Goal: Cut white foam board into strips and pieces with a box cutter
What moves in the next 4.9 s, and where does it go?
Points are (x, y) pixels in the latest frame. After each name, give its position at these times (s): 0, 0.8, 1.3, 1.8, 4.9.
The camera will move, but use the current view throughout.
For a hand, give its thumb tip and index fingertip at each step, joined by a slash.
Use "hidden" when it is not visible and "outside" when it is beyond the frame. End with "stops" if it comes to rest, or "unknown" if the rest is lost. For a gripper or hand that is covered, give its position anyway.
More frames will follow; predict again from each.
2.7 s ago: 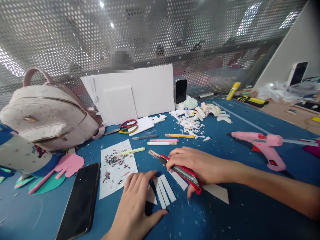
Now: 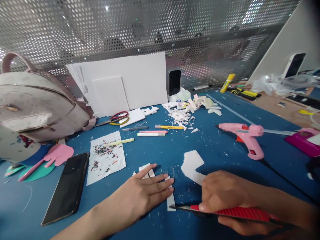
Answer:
red box cutter: (230, 213) (239, 218) (247, 220) (254, 214) hidden
left hand: (159, 200)/(178, 190) (158, 201)/(177, 192) (161, 202)/(177, 191) (172, 200)/(174, 195) (181, 124)/(180, 127)
right hand: (218, 216)/(200, 214) (216, 215)/(206, 217) (222, 214)/(210, 219) (225, 203)/(212, 192) unknown

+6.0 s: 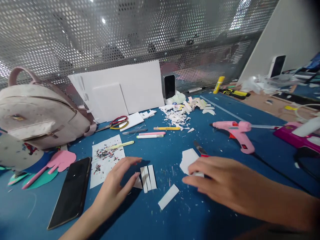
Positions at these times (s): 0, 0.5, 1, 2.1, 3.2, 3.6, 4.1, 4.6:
wide white foam strip: (169, 197) (162, 181) (161, 176) (158, 175) (159, 174) stops
left hand: (137, 172)/(142, 161) (139, 188)/(137, 161) (136, 183)/(137, 162) (135, 180)/(140, 162) (132, 181)/(136, 161) (147, 194)/(141, 162) (146, 186)/(142, 156) (148, 189)/(140, 156)
right hand: (203, 181)/(188, 181) (167, 171)/(164, 178) (164, 188)/(154, 164) (159, 191)/(149, 165) (158, 190)/(146, 164) (156, 191)/(144, 162) (155, 187)/(143, 162) (158, 188)/(147, 159)

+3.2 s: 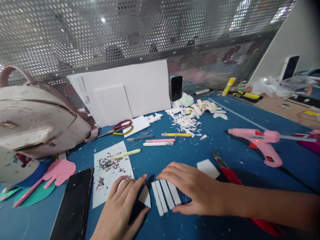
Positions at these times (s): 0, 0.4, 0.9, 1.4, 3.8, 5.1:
red box cutter: (234, 179) (234, 179) (234, 179) (234, 179) (301, 215) (274, 206)
L-shaped white foam board piece: (207, 168) (207, 168) (207, 168) (207, 168) (201, 195) (199, 187)
left hand: (142, 200)/(146, 176) (161, 219)/(153, 178) (158, 206)/(153, 172) (161, 210)/(152, 171) outside (221, 233)/(219, 209)
right hand: (174, 213)/(157, 180) (173, 215)/(155, 178) (171, 210)/(154, 178) (174, 211)/(159, 173) (248, 184)/(238, 182) (224, 185)/(218, 185)

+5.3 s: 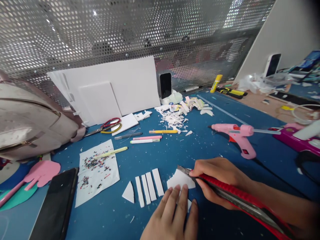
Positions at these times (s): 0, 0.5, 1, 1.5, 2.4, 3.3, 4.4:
red box cutter: (235, 196) (240, 200) (242, 195) (246, 194) (244, 189) (242, 191) hidden
left hand: (196, 225)/(194, 200) outside/(196, 203) (195, 229)/(194, 204) (191, 223)/(193, 205) (187, 226)/(193, 205) (185, 227)/(191, 202) outside/(191, 202)
right hand: (199, 180)/(195, 180) (198, 180)/(193, 183) (201, 187)/(196, 190) (204, 186)/(198, 190) (205, 185)/(201, 186) (208, 188)/(206, 189) unknown

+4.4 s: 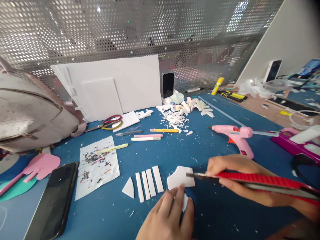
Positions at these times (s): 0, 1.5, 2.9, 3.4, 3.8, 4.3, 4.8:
red box cutter: hidden (224, 217) (241, 230) (248, 239) outside (259, 226) (249, 224)
left hand: (203, 239)/(190, 198) (185, 207)/(187, 194) (186, 209)/(187, 192) (184, 206)/(187, 192) (185, 215)/(189, 199) (185, 221)/(190, 206) (193, 212)/(192, 203)

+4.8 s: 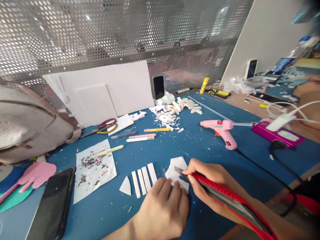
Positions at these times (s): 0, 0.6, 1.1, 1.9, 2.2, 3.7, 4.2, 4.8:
red box cutter: (227, 199) (217, 206) (216, 212) (214, 217) (215, 217) (202, 178) (215, 193) (195, 197)
L-shaped white foam board piece: (176, 171) (175, 170) (175, 171) (175, 171) (175, 171) (177, 173) (173, 176) (168, 175)
left hand: (184, 199)/(184, 191) (180, 204)/(185, 189) (180, 208)/(184, 190) stops
right hand: (189, 176)/(190, 181) (188, 179)/(189, 188) (190, 184)/(189, 192) (193, 189)/(190, 199) (193, 191)/(191, 201) (187, 171)/(179, 158) (191, 181)/(191, 171) (180, 184)/(175, 187)

